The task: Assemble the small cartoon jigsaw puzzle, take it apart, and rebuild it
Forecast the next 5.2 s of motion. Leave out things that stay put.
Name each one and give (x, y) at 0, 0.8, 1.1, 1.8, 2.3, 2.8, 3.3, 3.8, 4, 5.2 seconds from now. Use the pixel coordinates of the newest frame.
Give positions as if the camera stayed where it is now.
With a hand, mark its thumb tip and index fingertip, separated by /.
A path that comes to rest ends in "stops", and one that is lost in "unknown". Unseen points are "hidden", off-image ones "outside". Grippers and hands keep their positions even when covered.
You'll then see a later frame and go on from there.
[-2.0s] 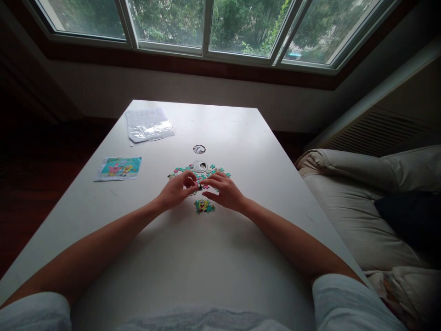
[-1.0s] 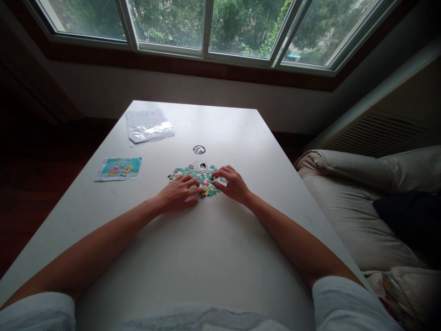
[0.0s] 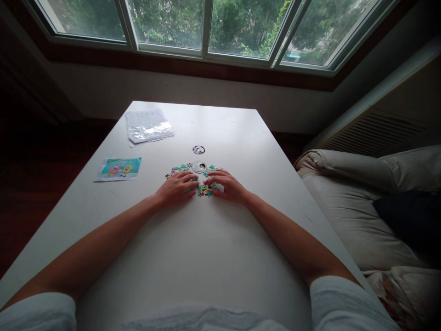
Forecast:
partly assembled SpongeBob puzzle section: (204, 190) (206, 187) (205, 183) (201, 179) (197, 179) stops
left hand: (195, 191)/(201, 185) (196, 196)/(203, 191) (194, 191)/(201, 186) (193, 186)/(199, 180) stops
right hand: (211, 191)/(207, 186) (215, 184)/(213, 180) (215, 186)/(215, 183) (210, 185)/(207, 181) (200, 188)/(199, 183) (201, 188)/(199, 188) (202, 185)/(199, 185) stops

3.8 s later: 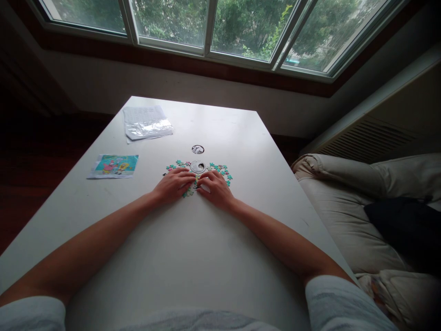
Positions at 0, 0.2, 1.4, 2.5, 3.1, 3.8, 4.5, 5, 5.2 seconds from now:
small dark-patterned jigsaw piece: (164, 175) (164, 175) (164, 175) hidden (165, 175) (166, 175) (189, 176) (198, 182) (199, 184)
left hand: (191, 184)/(198, 182) (191, 184)/(198, 182) (193, 184)/(200, 182) (185, 179)/(190, 178) (164, 176)/(168, 175) (164, 177)/(163, 177) (188, 179)/(189, 177) (199, 182)/(197, 182) (200, 184)/(197, 183)
right hand: (198, 189)/(198, 186) (198, 189)/(198, 187) (199, 188)/(199, 185) (202, 188)/(199, 186) (210, 182)/(206, 181) (209, 182)/(207, 183) (207, 183)/(205, 183) (205, 189)/(199, 186) (204, 190)/(197, 188)

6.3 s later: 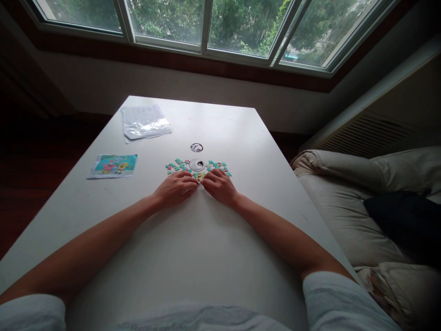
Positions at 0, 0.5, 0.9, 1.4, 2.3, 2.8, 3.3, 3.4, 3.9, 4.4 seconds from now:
left hand: (194, 190)/(199, 189) (194, 190)/(198, 189) (194, 190)/(199, 189) (195, 190)/(199, 189) (194, 193)/(201, 190) (195, 195)/(201, 195) (195, 195)/(201, 194) (195, 196)/(201, 195) (196, 198)/(203, 197) (197, 201)/(202, 198)
right hand: (204, 184)/(202, 186) (203, 184)/(203, 186) (202, 185)/(202, 187) (202, 187)/(200, 188) (227, 163)/(225, 167) (230, 161)/(228, 164) (228, 170)/(225, 171) stops

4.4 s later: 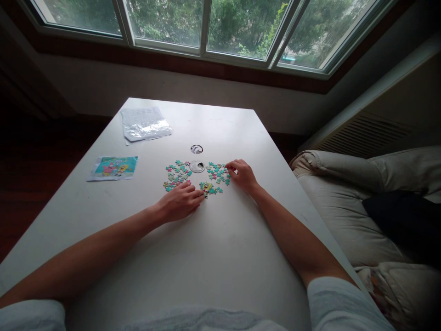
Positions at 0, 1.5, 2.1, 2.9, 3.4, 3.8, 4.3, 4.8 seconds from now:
small teal and pink jigsaw piece: hidden hidden hidden hidden hidden hidden (185, 183) (195, 183)
left hand: (199, 203)/(204, 200) (181, 186)/(179, 189) (183, 188)/(178, 189) (186, 188)/(179, 190) (181, 187)/(181, 188) (182, 188)/(179, 190) (180, 189)/(182, 187) (193, 185)/(196, 183)
right hand: (229, 170)/(225, 170) (227, 172)/(222, 173) (227, 172)/(222, 173) (226, 173)/(221, 174) (225, 173)/(221, 175) (225, 174)/(221, 175) (224, 173)/(220, 176) (208, 190)/(205, 186)

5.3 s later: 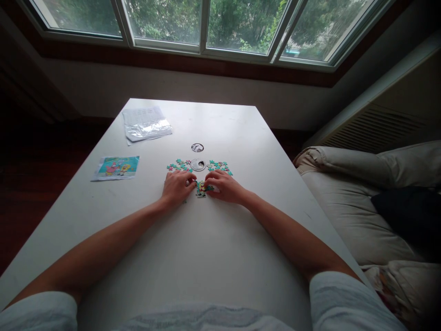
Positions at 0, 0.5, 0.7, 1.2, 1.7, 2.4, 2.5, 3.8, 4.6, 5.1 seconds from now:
left hand: (195, 183)/(197, 181) (195, 183)/(195, 183) (195, 183)/(195, 183) (198, 186)/(196, 185) (196, 185)/(198, 180) (196, 191)/(199, 190) (196, 191)/(198, 190) (197, 201)/(200, 194) (208, 215)/(210, 201) (211, 223)/(215, 206)
right hand: (208, 192)/(206, 189) (210, 192)/(206, 189) (210, 192)/(206, 189) (210, 191)/(206, 189) (210, 192)/(206, 189) (210, 191)/(207, 189) (210, 191)/(207, 189) (228, 167)/(228, 167) stops

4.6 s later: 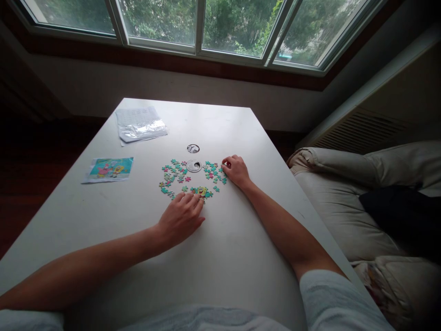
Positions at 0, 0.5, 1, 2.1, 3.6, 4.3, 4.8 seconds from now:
left hand: (203, 217)/(205, 202) (207, 225)/(210, 207) (200, 223)/(198, 216) (183, 194)/(179, 195) (166, 185)/(164, 187) (167, 185)/(167, 187) (171, 179)/(172, 180)
right hand: (224, 166)/(223, 165) (224, 165)/(223, 164) (225, 166)/(223, 165) (216, 176)/(217, 177) (214, 178)/(217, 178) stops

